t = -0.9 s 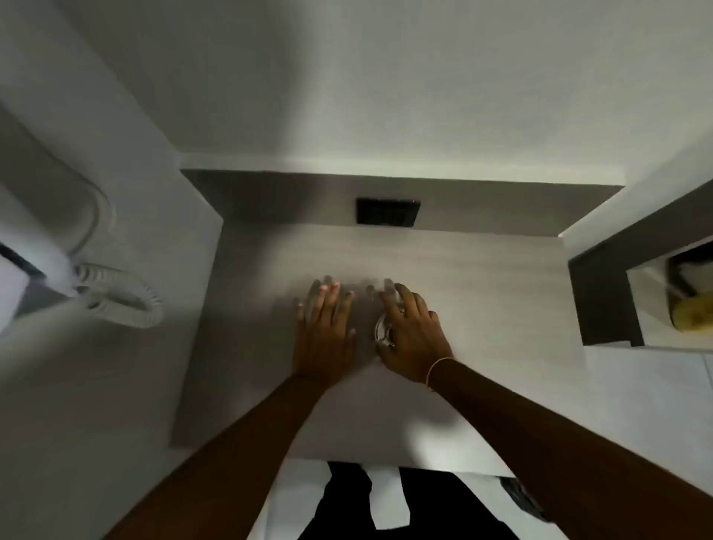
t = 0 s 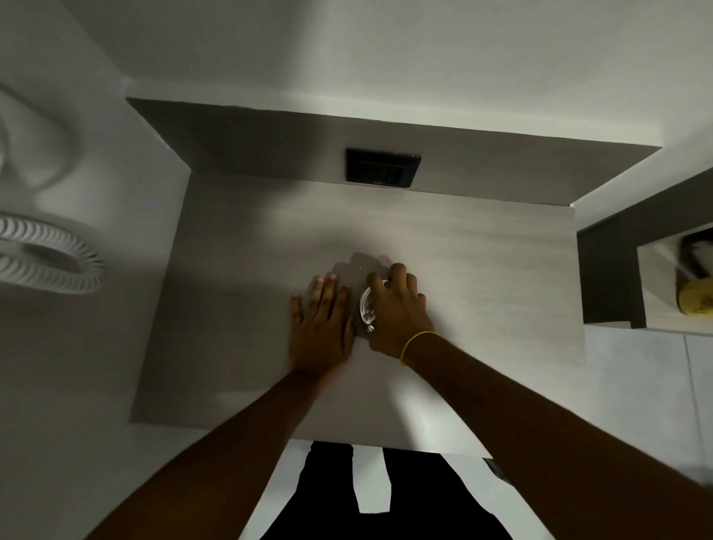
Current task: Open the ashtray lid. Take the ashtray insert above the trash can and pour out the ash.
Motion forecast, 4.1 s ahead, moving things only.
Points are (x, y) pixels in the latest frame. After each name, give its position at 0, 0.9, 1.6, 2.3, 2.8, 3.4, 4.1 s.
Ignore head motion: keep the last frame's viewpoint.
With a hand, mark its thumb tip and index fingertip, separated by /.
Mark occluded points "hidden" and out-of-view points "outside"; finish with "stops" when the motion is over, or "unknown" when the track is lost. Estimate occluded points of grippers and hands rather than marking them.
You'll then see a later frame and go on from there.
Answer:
shiny metal ashtray lid with center hole: (380, 306) (422, 297) (437, 303) (451, 297) stops
round metal ashtray bowl: hidden (386, 309) (386, 309) (476, 331) (692, 480) (551, 448) (531, 438)
left hand: (348, 318)/(340, 287) (348, 318)/(341, 286) (346, 316)/(341, 286) (500, 445)/(513, 442) (547, 457)/(580, 440) stops
right hand: (368, 341)/(374, 286) (408, 329)/(422, 271) (420, 307)/(434, 261) (508, 341)/(506, 312) (697, 506)/outside (570, 471)/(571, 432) (542, 454)/(538, 425)

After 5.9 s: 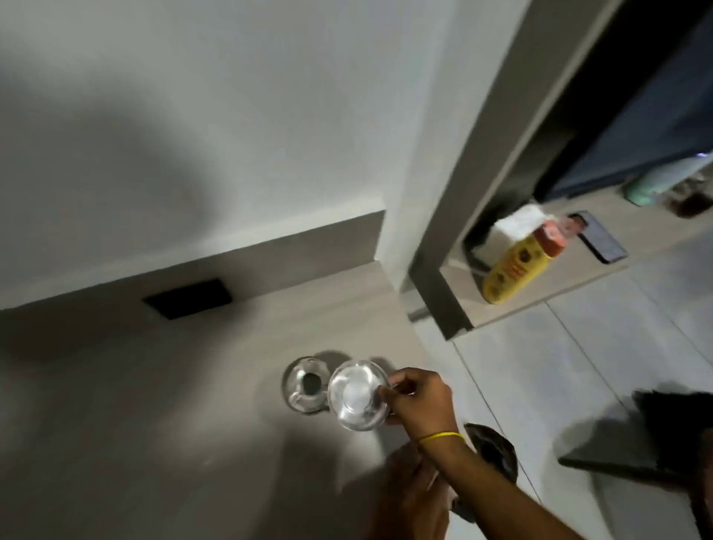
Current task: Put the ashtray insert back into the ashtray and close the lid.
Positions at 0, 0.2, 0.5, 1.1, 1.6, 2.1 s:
shiny metal ashtray lid with center hole: (308, 384) (308, 384) (308, 384) (305, 380) (302, 385) (234, 428)
round metal ashtray bowl: (359, 394) (292, 416) (248, 425) (246, 428) (246, 428) hidden
right hand: (382, 399)/(384, 397) (316, 408)/(316, 404) (275, 417)/(272, 415) (284, 399)/(289, 386) (279, 427)/(282, 368) (211, 471)/(214, 409)

